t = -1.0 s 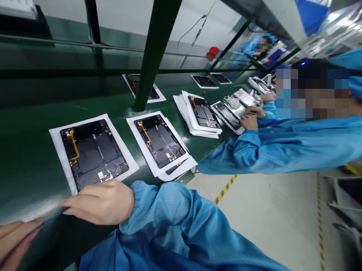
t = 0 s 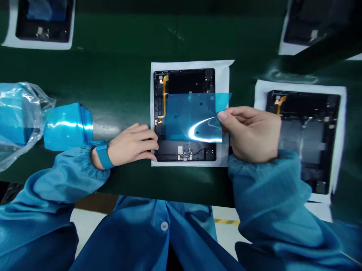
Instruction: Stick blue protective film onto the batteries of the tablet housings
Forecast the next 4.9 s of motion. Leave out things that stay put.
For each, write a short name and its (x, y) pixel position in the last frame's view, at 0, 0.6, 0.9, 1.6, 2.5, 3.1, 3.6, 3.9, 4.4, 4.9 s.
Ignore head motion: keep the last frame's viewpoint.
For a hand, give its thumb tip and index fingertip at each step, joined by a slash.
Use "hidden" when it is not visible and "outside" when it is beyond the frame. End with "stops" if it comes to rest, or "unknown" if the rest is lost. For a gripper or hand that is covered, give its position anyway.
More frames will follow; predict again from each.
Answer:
blue protective film: (193, 117) (192, 119) (191, 120) (191, 120) (191, 122) (190, 122) (188, 121) (186, 119) (183, 118) (183, 117)
left hand: (159, 160)/(155, 148) (158, 160)/(155, 151) (158, 159)/(155, 151) (157, 159)/(155, 150) (157, 159)/(155, 151) (157, 160)/(155, 151) (157, 159)/(155, 150) (157, 160)/(157, 148) (164, 138)/(166, 133) (181, 126)/(198, 120)
right hand: (216, 115)/(218, 115) (208, 115)/(211, 114) (208, 115)/(211, 114) (208, 115)/(211, 114) (207, 116)/(210, 115) (206, 116)/(209, 115) (206, 114)/(208, 115) (206, 115)/(209, 111) (207, 117)/(210, 108) (216, 114)/(214, 107)

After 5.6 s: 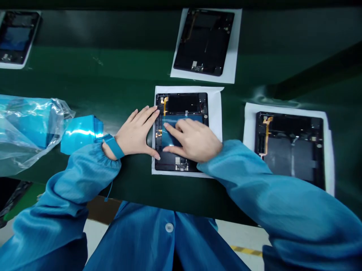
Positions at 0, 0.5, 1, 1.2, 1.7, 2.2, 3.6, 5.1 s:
black tablet housing on white sheet: (181, 132) (181, 132) (181, 132) (181, 132) (181, 132) (178, 131) (242, 23) (192, 45)
black tablet housing on white sheet: (205, 41) (205, 41) (205, 41) (205, 41) (205, 41) (205, 41) (145, 30) (181, 137)
blue protective film: (181, 129) (181, 129) (181, 129) (181, 129) (181, 129) (177, 131) (238, 30) (191, 48)
left hand: (162, 158)/(159, 111) (162, 157)/(159, 110) (161, 158)/(159, 110) (161, 158)/(159, 109) (166, 128)/(160, 109) (173, 87)/(173, 90) (116, 38)/(117, 48) (82, 140)/(79, 145)
right hand: (164, 148)/(165, 125) (170, 163)/(169, 138) (176, 165)/(172, 141) (190, 139)/(191, 118) (213, 144)/(210, 128) (207, 132)/(214, 120) (193, 60)/(182, 80) (95, 170)/(98, 154)

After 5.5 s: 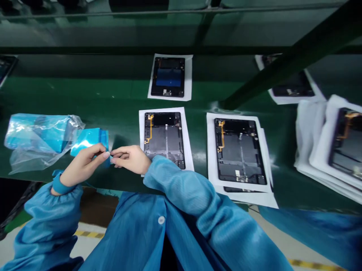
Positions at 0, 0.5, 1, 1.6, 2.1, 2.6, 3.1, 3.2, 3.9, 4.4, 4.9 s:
blue protective film: (102, 148) (51, 111) (96, 155) (145, 176) (161, 146) (168, 140) stops
left hand: (108, 154)/(104, 160) (49, 132)/(36, 133) (94, 168)/(87, 175) (144, 180)/(141, 167) (143, 145)/(141, 136) (148, 165)/(147, 159) stops
right hand: (107, 162)/(109, 157) (100, 220)/(104, 217) unknown

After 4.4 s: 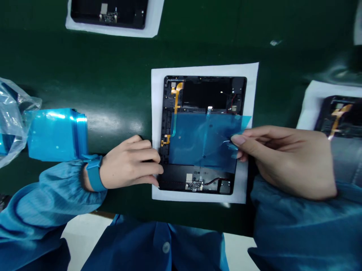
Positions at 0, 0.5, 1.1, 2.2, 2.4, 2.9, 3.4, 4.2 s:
black tablet housing on white sheet: (201, 134) (201, 134) (201, 134) (201, 134) (201, 134) (201, 134) (201, 134) (191, 145)
blue protective film: (205, 140) (205, 140) (199, 140) (199, 140) (199, 140) (199, 140) (199, 140) (191, 146)
left hand: (161, 183)/(160, 170) (161, 183)/(160, 170) (164, 160)/(170, 146) (166, 166)/(164, 102) (165, 167)/(164, 102) unknown
right hand: (230, 138)/(233, 138) (229, 137)/(232, 137) (254, 120)/(247, 127) (174, 143)/(175, 114) (173, 168)/(173, 132) (180, 189)/(177, 149) (217, 175)/(213, 137) (228, 140)/(232, 118)

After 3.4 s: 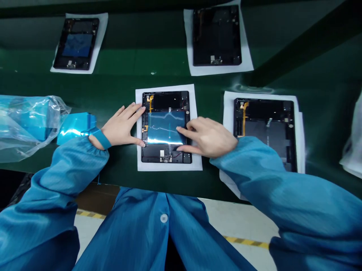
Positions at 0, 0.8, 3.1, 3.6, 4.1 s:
black tablet housing on white sheet: (166, 126) (167, 136) (102, 58) stops
black tablet housing on white sheet: (217, 35) (217, 35) hidden (168, 120) (168, 120)
blue protective film: (167, 127) (167, 136) (103, 59) stops
blue protective film: hidden hidden (59, 138) (107, 161) (14, 139)
pale blue backing sheet: hidden hidden hidden (114, 172) (94, 210)
left hand: (146, 146)/(144, 107) (156, 99)/(153, 100) (77, 145)/(79, 152) (112, 164)/(105, 170) (11, 153)/(20, 161)
right hand: (179, 149)/(179, 128) (187, 129)/(191, 117) unknown

